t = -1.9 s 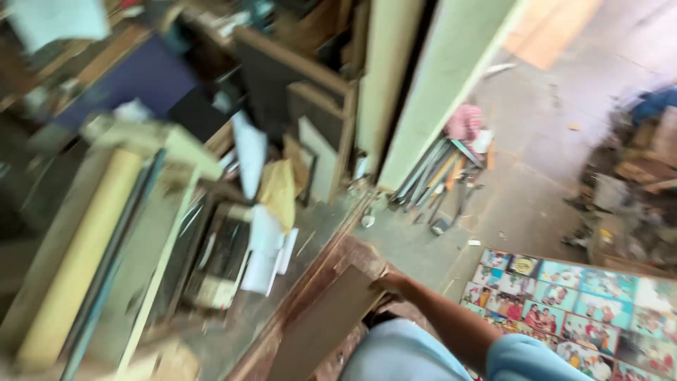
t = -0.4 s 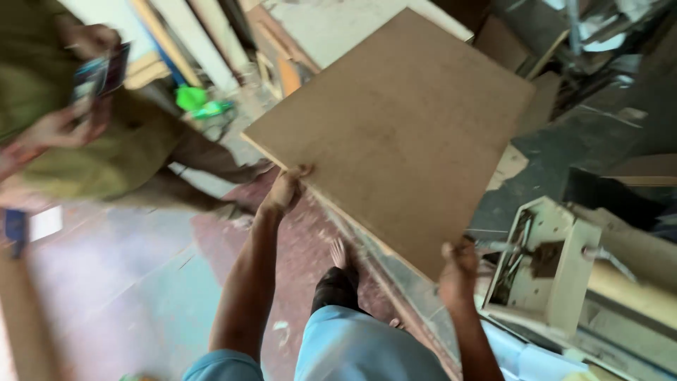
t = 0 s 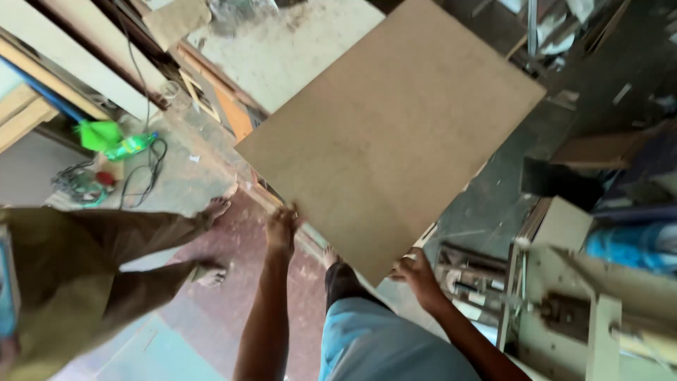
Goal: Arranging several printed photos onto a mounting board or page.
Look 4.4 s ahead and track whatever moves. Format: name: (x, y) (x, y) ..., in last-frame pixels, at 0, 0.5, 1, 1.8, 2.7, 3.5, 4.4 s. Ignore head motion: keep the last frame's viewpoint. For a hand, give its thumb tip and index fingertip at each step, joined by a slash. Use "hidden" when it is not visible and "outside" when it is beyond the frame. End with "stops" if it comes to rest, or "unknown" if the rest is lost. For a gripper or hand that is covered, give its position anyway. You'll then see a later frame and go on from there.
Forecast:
large brown mounting board: (389, 135) (367, 93) (364, 76) (396, 52) (387, 49) (406, 34) (383, 51)
left hand: (292, 209)/(293, 209) (291, 179)/(292, 181) (287, 163)/(287, 165) (425, 77)/(408, 67) (420, 80)/(399, 65) (428, 99)/(430, 136) (450, 89)/(452, 120)
right hand: (398, 259)/(403, 249) (372, 209)/(375, 206) (393, 188)/(391, 185) (529, 211)/(526, 213) (543, 90)/(537, 89) (469, 30)/(441, 23) outside

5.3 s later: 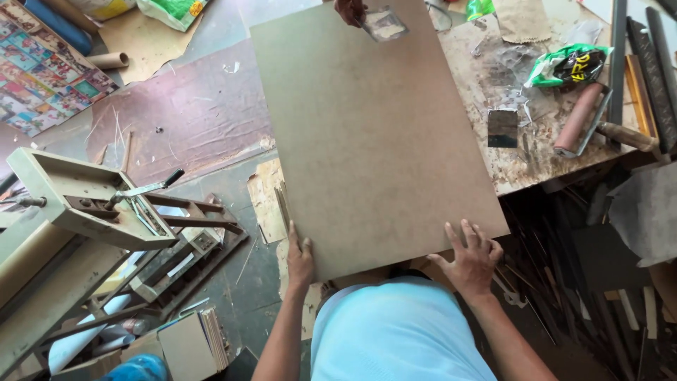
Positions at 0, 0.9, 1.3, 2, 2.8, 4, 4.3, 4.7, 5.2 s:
dark photo of two people in white: (385, 24) (385, 24) (385, 24) (385, 24) (358, 144) (329, 258) stops
left hand: (307, 240)/(289, 221) (318, 240)/(294, 229) (316, 239)/(292, 230) (317, 237)/(293, 226) (321, 237)/(295, 228) (316, 279)/(306, 273) (316, 279)/(306, 273) (322, 275)/(308, 272) (322, 275)/(306, 271)
right hand: (428, 258)/(449, 227) (372, 160)/(376, 144) (375, 125)/(377, 127) (459, 58)/(445, 70) (376, 128)/(378, 112) (354, 254)/(361, 256) (354, 255)/(363, 257) stops

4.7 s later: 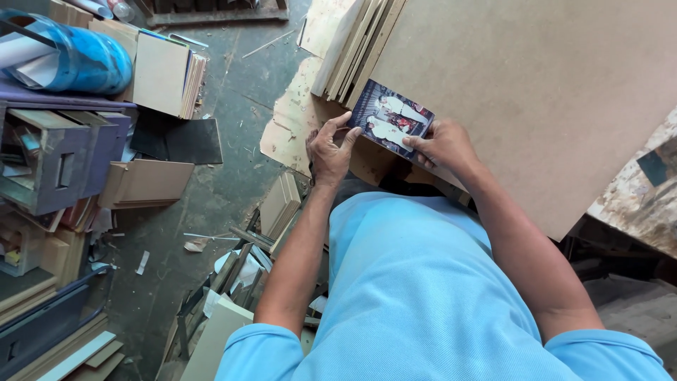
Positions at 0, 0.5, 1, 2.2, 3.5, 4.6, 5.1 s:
dark photo of two people in white: (390, 120) (396, 121) (401, 122) (408, 122) (403, 123) (395, 121) (395, 121)
left hand: (360, 128)/(349, 113) (360, 128)/(348, 109) (362, 127)/(354, 103) (395, 139)/(354, 103) (396, 138)/(355, 100) (393, 139)/(353, 97) (396, 139)/(357, 94)
right hand: (405, 141)/(413, 148) (404, 143)/(415, 152) (402, 147)/(433, 151) (594, 82)/(576, 84) (566, 99)/(559, 95) outside outside

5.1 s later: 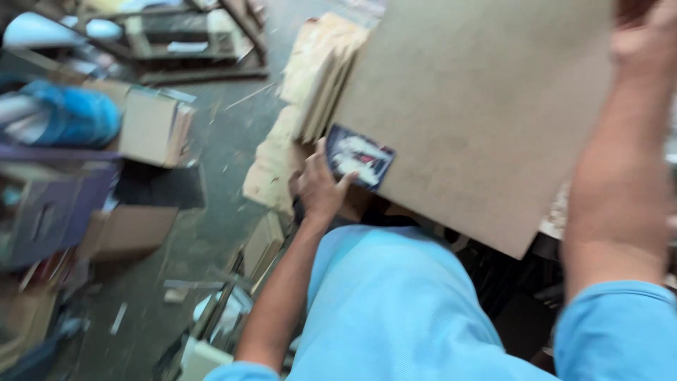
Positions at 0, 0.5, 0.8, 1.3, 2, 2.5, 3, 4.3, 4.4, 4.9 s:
group photo with teal shirts: hidden hidden hidden (546, 5) (456, 76) (461, 80) (469, 73) (422, 192) stops
left hand: (359, 176)/(321, 140) (358, 180)/(320, 144) (358, 179)/(319, 144) (357, 179)/(318, 143) (357, 179)/(316, 143) (356, 180)/(315, 144) (357, 178)/(315, 142) (370, 183)/(363, 162) (379, 189)/(362, 163) (384, 190)/(362, 159)
right hand: outside outside outside outside/(612, 3) (466, 95)/(501, 64) (472, 101)/(506, 66) (491, 88)/(518, 76) (461, 189)/(459, 186) stops

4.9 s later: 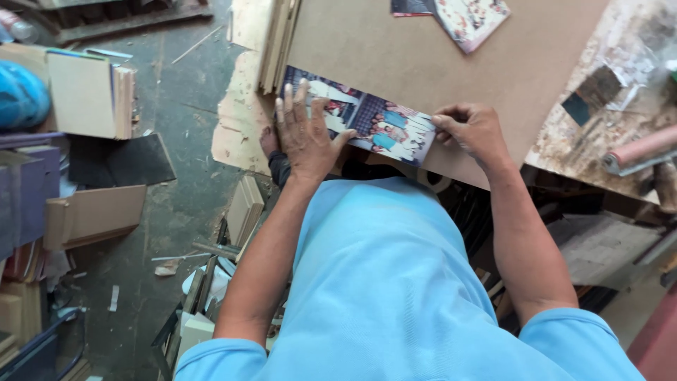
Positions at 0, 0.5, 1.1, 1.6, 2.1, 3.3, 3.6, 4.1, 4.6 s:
pale photo of group in white: (471, 17) (464, 9) (456, 10) (467, 4) (481, 156) (464, 157) stops
dark photo of people in cream clothes: (411, 5) (411, 5) (411, 5) (411, 5) (411, 5) (411, 5) outside outside (362, 2)
left hand: (357, 134)/(326, 99) (356, 133)/(326, 80) (357, 136)/(330, 81) (356, 132)/(327, 80) (356, 136)/(330, 82) (356, 136)/(329, 83) (355, 135)/(325, 85) (357, 132)/(332, 90) (287, 65)/(277, 55)
right hand: (439, 115)/(438, 115) (476, 30)/(514, 9) (517, 37)/(534, 31) (487, 20)/(510, 8) (515, 153)/(515, 151) (521, 86)/(523, 94) (442, 0)/outside outside (405, 20)/(404, 30)

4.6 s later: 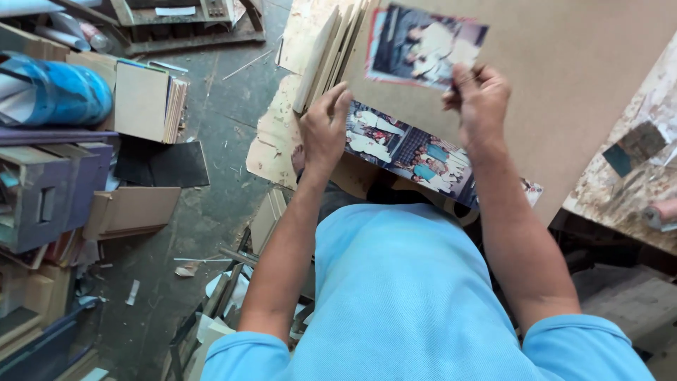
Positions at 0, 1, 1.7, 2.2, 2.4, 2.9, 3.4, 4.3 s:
dark photo of people in cream clothes: (428, 48) (388, 77) (387, 82) stops
red-bordered photo: (379, 48) (265, 112) (283, 96) (443, 112) (496, 101) (502, 102) (480, 104) (460, 116)
left hand: (347, 94)/(338, 84) (262, 154)/(265, 147) (270, 143)/(272, 132) (388, 139)/(389, 123) (400, 152)/(398, 128) (399, 163)/(395, 131) (332, 152)/(309, 134) (274, 194)/(244, 188)
right hand: (460, 64)/(458, 72) (413, 93)/(417, 97) (414, 109)/(435, 118) (482, 110)/(483, 113) (538, 118)/(536, 119) (536, 119)/(538, 119) (517, 117)/(516, 117) (498, 130)/(500, 134)

